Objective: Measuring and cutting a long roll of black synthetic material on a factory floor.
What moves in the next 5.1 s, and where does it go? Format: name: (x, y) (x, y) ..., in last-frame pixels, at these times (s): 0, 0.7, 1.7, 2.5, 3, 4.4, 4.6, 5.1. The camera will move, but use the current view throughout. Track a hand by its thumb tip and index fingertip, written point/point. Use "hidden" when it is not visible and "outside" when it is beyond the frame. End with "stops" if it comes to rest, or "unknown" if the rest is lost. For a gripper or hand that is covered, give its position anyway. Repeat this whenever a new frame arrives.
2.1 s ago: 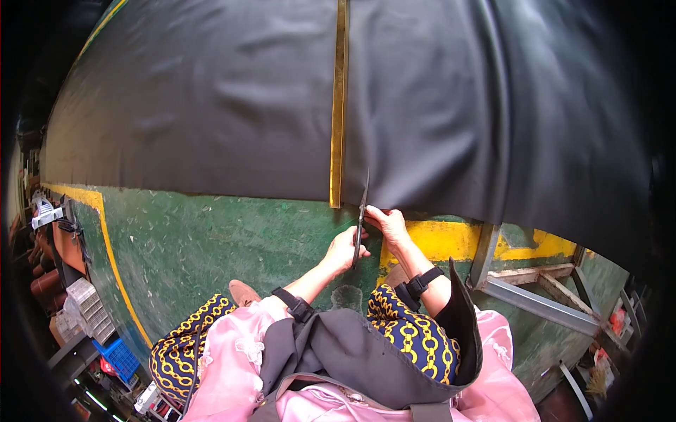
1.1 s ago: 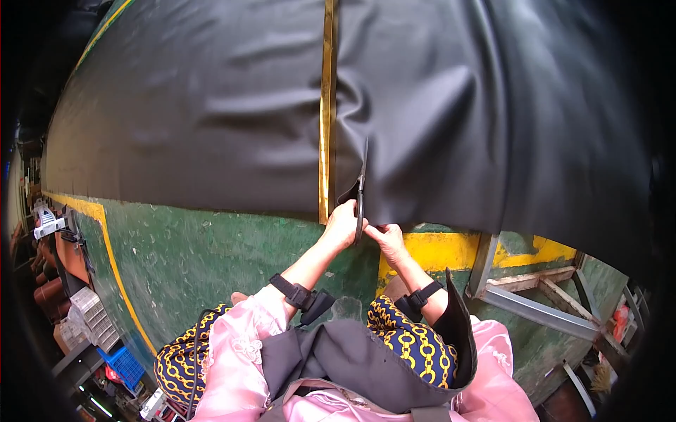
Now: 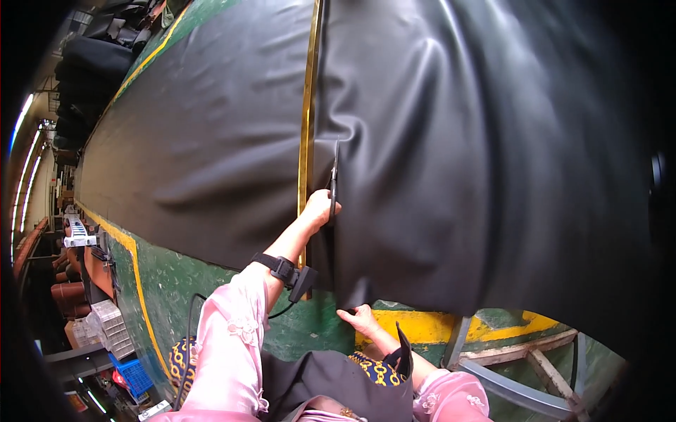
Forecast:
black-handled scissors: (334, 184) (335, 193) (341, 201) (345, 197) (338, 196) (343, 191) (339, 175) (343, 139)
black synthetic leather roll sheet: (444, 153) hidden hidden hidden hidden (462, 162) (462, 157) (466, 151)
left hand: (337, 210)/(334, 208) (338, 221)/(341, 211) (342, 229)/(342, 224) (343, 225)/(349, 216) (338, 227)/(342, 221) (342, 218)/(351, 204) (341, 202)/(345, 197) (342, 169)/(342, 165)

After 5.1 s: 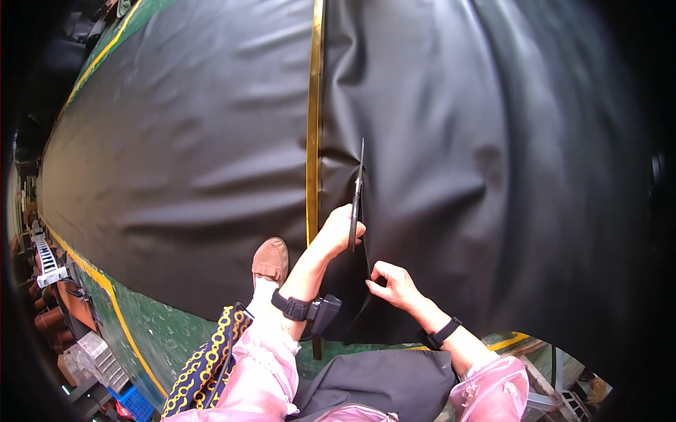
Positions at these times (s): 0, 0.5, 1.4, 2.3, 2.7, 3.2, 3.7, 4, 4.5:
black-handled scissors: (358, 192) (358, 203) (359, 149) (356, 24) (355, 18) (349, 10) outside outside outside
black synthetic leather roll sheet: (459, 169) (462, 162) (468, 163) (474, 136) (474, 149) (451, 130) stops
left hand: (360, 230)/(359, 224) (361, 234)/(359, 223) (360, 186)/(358, 182) (360, 49)/(357, 50) (359, 49)/(355, 43) (348, 30)/(346, 27) (359, 10)/(354, 6) outside outside
right hand: (370, 283)/(379, 280) (370, 282)/(379, 279) (365, 284)/(374, 280) (365, 285)/(369, 281) (351, 285)/(358, 283) (387, 75)/(402, 58) (392, 85)/(407, 68) (389, 88)/(405, 71) (388, 97)/(403, 79)

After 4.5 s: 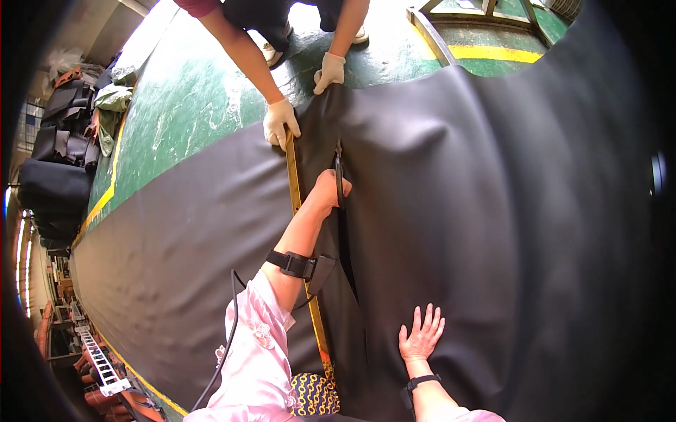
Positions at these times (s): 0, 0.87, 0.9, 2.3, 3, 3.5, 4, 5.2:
black-handled scissors: (339, 169) (331, 112) (333, 111) (259, 346) (278, 416) outside outside outside
long gold metal straightedge: (301, 241) (301, 241) (301, 241) (301, 241) (301, 241) (301, 241) (301, 241) outside
left hand: (346, 192)/(338, 189) (342, 131)/(337, 130) (342, 128)/(337, 127) (270, 354)/(259, 346) (285, 419)/(276, 413) outside outside outside

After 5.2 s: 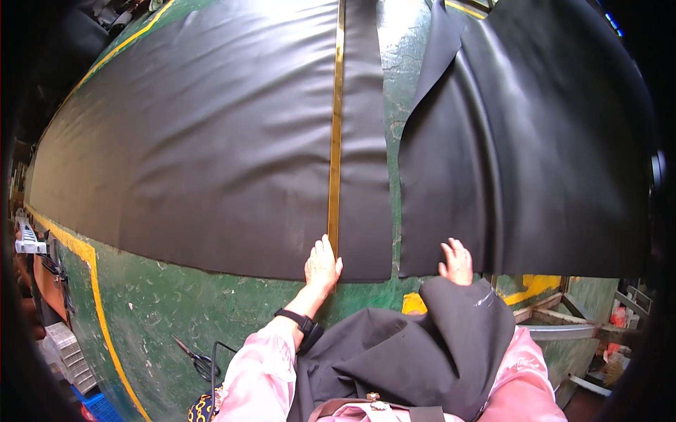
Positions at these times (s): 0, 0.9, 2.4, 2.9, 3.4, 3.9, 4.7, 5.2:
long gold metal straightedge: (336, 132) (335, 106) (309, 8) (309, 8) (309, 8) (309, 8) hidden hidden
left hand: (338, 260)/(322, 236) (350, 257)/(335, 233) outside (159, 412)/(166, 397) (136, 413)/(146, 391) (80, 351)/(92, 334) (105, 393)/(109, 374) (120, 392)/(123, 371)

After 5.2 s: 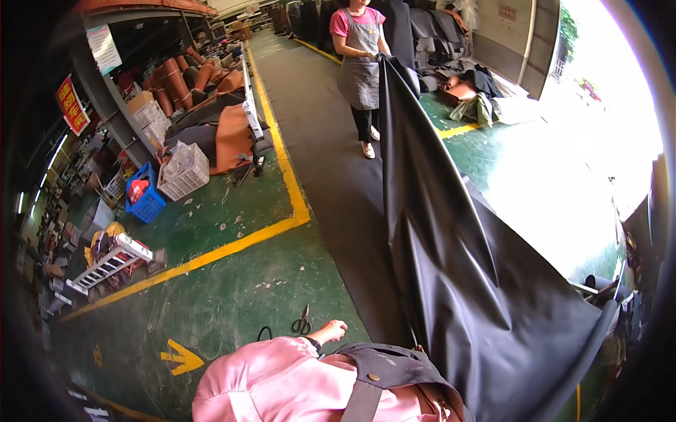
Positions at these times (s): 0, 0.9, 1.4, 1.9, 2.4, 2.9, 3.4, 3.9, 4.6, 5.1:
left hand: (342, 332)/(347, 328) (335, 334)/(338, 330) (324, 332)/(328, 328) (328, 322)/(333, 320) (333, 319)/(336, 316) (328, 319)/(333, 316) (329, 320)/(333, 318) (325, 323)/(329, 322) (330, 331)/(334, 327) (328, 332)/(332, 327)
right hand: (441, 335)/(441, 333) (439, 364)/(439, 362) (432, 396)/(431, 394) (419, 406)/(420, 403) (419, 406)/(419, 403) (419, 406)/(419, 402) (419, 405)/(420, 401) (420, 403)/(421, 400) (428, 404)/(428, 400) (430, 400)/(429, 397)

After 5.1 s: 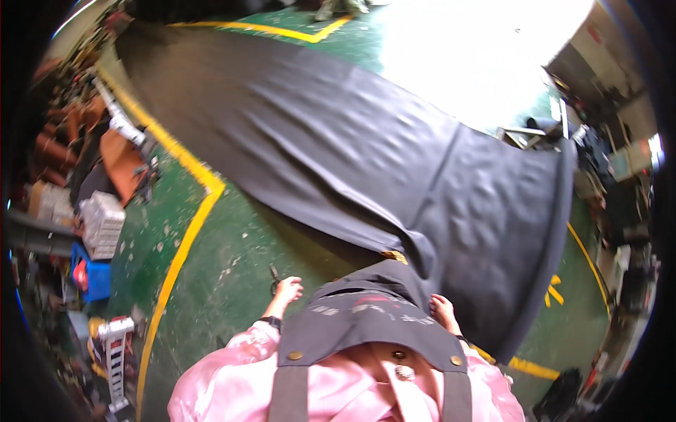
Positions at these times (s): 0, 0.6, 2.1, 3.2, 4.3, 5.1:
black synthetic leather roll sheet: (364, 158) (364, 158) (364, 158) (364, 158) (364, 158) (333, 166)
right hand: (434, 298)/(431, 295) (431, 299)/(428, 295) (437, 291)/(434, 288) (441, 287)/(438, 284) (440, 287)/(438, 284) (384, 260)/(386, 243)

